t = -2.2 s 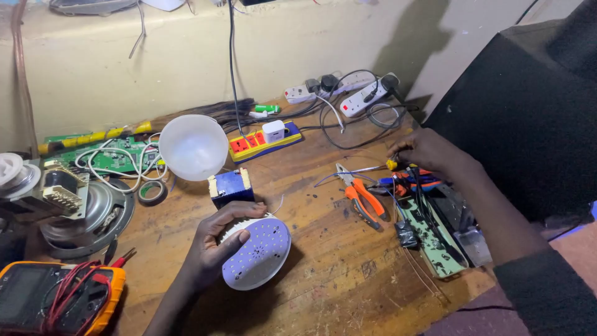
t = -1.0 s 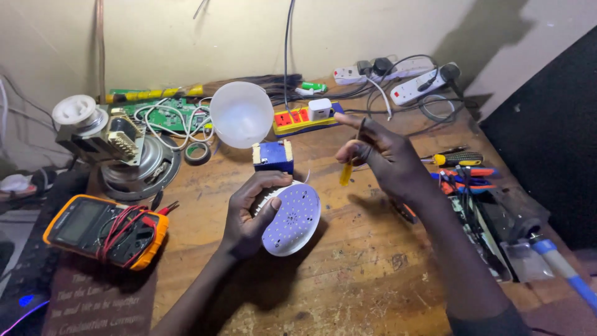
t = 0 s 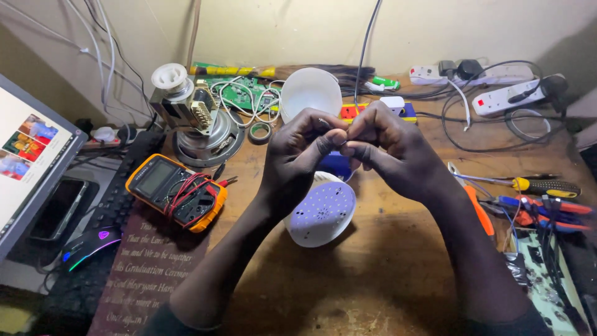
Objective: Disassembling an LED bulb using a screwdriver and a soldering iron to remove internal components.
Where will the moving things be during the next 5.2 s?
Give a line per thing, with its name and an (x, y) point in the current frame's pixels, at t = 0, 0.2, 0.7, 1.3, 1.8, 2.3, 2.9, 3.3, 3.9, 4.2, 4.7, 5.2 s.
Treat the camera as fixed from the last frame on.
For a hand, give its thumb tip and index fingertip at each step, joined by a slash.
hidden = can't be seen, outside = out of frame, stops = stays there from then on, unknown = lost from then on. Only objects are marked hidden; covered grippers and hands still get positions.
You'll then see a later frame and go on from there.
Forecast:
translucent yellow-handled screwdriver: (346, 140) (357, 137) (384, 131) (477, 193) (477, 254) (481, 258) (473, 260) stops
left hand: (340, 131)/(343, 125) (333, 125)/(331, 123) (319, 117)/(313, 152) (429, 195)/(448, 190) (448, 243)/(451, 243) (452, 246)/(462, 246) outside outside outside outside outside outside
right hand: (348, 149)/(347, 137) (366, 153)/(364, 141) (405, 117)/(399, 121) (485, 194)/(480, 191) (483, 273)/(486, 254) (545, 292)/(537, 276) outside outside outside outside outside outside

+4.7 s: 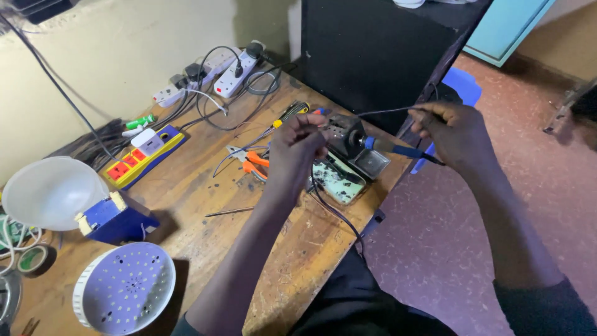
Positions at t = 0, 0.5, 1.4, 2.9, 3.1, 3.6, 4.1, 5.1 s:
black soldering iron power cord: (364, 114) (349, 109) (316, 80) (267, 8) (253, 12) (200, 36) (185, 37) (168, 64)
yellow and blue power strip: (145, 156) (145, 156) (145, 156) (145, 156) (145, 156) (145, 156) (145, 156) (113, 165)
left hand: (326, 133)/(325, 124) (336, 127)/(338, 121) (268, 126)/(265, 130) (161, 23)/(168, 26) (169, 20)/(177, 25) (146, 56)/(135, 49) (115, 146)/(124, 137) (38, 168)/(42, 153)
right hand: (418, 112)/(409, 110) (372, 101)/(361, 92) (372, 48)/(365, 42) (266, 94)/(258, 86) (223, 160)/(223, 123) (194, 155)/(204, 161) (138, 117)/(134, 113) (100, 143)/(106, 137)

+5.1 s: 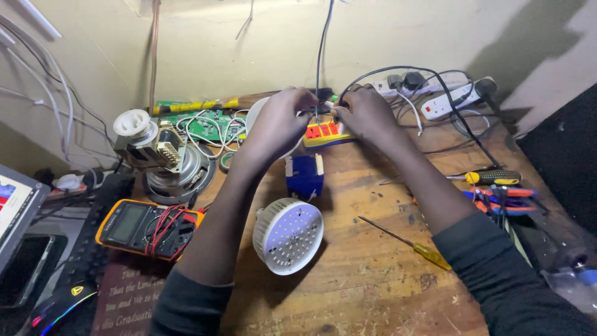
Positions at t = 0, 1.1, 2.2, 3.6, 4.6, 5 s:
blue soldering iron: (587, 276) (587, 276) (587, 276) outside outside hidden
yellow and blue power strip: (331, 133) (329, 132) (356, 133) (343, 131) stops
left hand: (308, 114)/(315, 104) (315, 113)/(316, 102) (369, 147)/(369, 127) (559, 231)/(568, 215) (551, 229)/(558, 212) (482, 208)/(481, 188)
right hand: (339, 112)/(343, 108) (336, 123)/(338, 118) (376, 153)/(377, 134) outside outside (538, 247)/(541, 227)

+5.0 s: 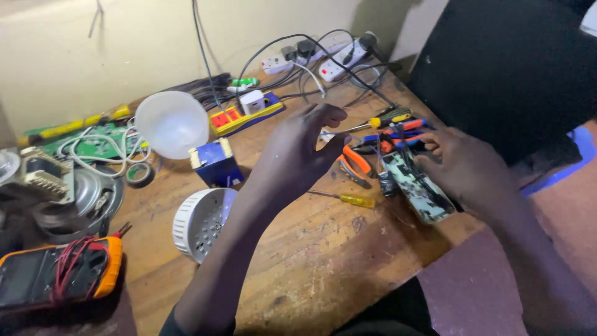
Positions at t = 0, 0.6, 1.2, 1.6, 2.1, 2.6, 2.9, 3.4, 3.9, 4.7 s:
white LED bulb body: (201, 224) (214, 225) (219, 222) (195, 217) (199, 214) (199, 217) (200, 216) (199, 216) (199, 217) (191, 216)
translucent yellow-handled screwdriver: (339, 197) (329, 189) (287, 184) (291, 181) (299, 177) (283, 180) (277, 184) (276, 184) (274, 178) (252, 162)
left hand: (346, 137)/(343, 119) (202, 182)/(199, 164) (208, 187)/(220, 181) (150, 185)/(178, 169) (147, 186)/(174, 172) (162, 182)/(183, 176) (160, 177)/(186, 176) (157, 177)/(181, 172) (160, 181)/(184, 176) (149, 179)/(178, 176)
right hand: (416, 160)/(417, 144) (310, 209)/(307, 184) (275, 192)/(270, 183) (279, 188)/(270, 169) (282, 178)/(275, 178) (266, 181)/(264, 174) (260, 182)/(264, 171) (257, 183)/(260, 164) (254, 180)/(256, 158) (233, 146)/(240, 143)

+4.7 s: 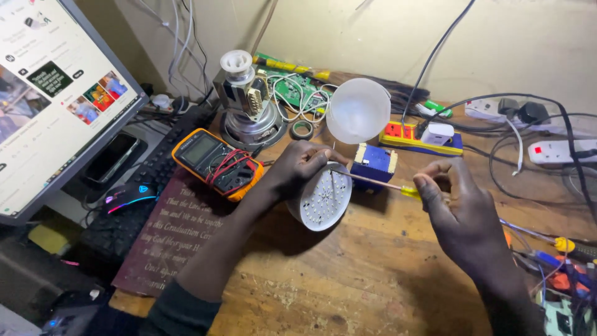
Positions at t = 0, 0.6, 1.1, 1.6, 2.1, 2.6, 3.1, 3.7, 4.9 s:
white LED bulb body: (323, 196) (321, 206) (322, 204) (321, 205) (322, 203) (321, 205) (321, 207) (321, 210) (320, 183)
translucent yellow-handled screwdriver: (397, 188) (400, 191) (399, 191) (397, 197) (396, 200) (392, 205) (396, 205) (396, 212) (470, 191)
left hand: (330, 154)/(347, 164) (332, 161)/(348, 168) (330, 164)/(347, 173) (329, 166)/(346, 174) (328, 164)/(347, 174) (328, 165)/(345, 175) (330, 169)/(345, 176) (336, 174)/(346, 178) (306, 161)/(324, 146)
right hand: (421, 179)/(426, 178) (430, 182)/(436, 187) (428, 196)/(427, 179) (418, 202)/(429, 191) (417, 218)/(420, 219) (406, 217)/(422, 221) (419, 202)/(432, 202) (393, 226)/(421, 201) (494, 189)/(517, 196)

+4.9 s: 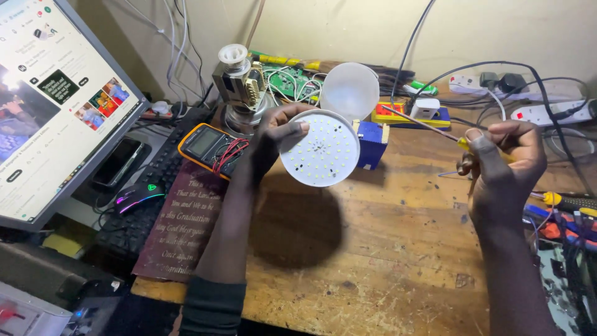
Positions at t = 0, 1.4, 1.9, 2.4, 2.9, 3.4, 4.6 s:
white LED bulb body: (319, 148) (322, 172) stops
translucent yellow-handled screwdriver: (453, 138) (387, 161) (383, 161) (384, 157) (378, 149) (383, 156) (380, 166)
left hand: (305, 127)/(320, 116) (321, 151)/(333, 139) (322, 151)/(332, 139) (320, 160)/(341, 142) stops
right hand: (474, 133)/(494, 134) (397, 160)/(418, 158) (390, 165)/(416, 150) (425, 175)/(413, 169) (390, 154)/(408, 151) (404, 143)/(412, 150) (393, 164)/(400, 152)

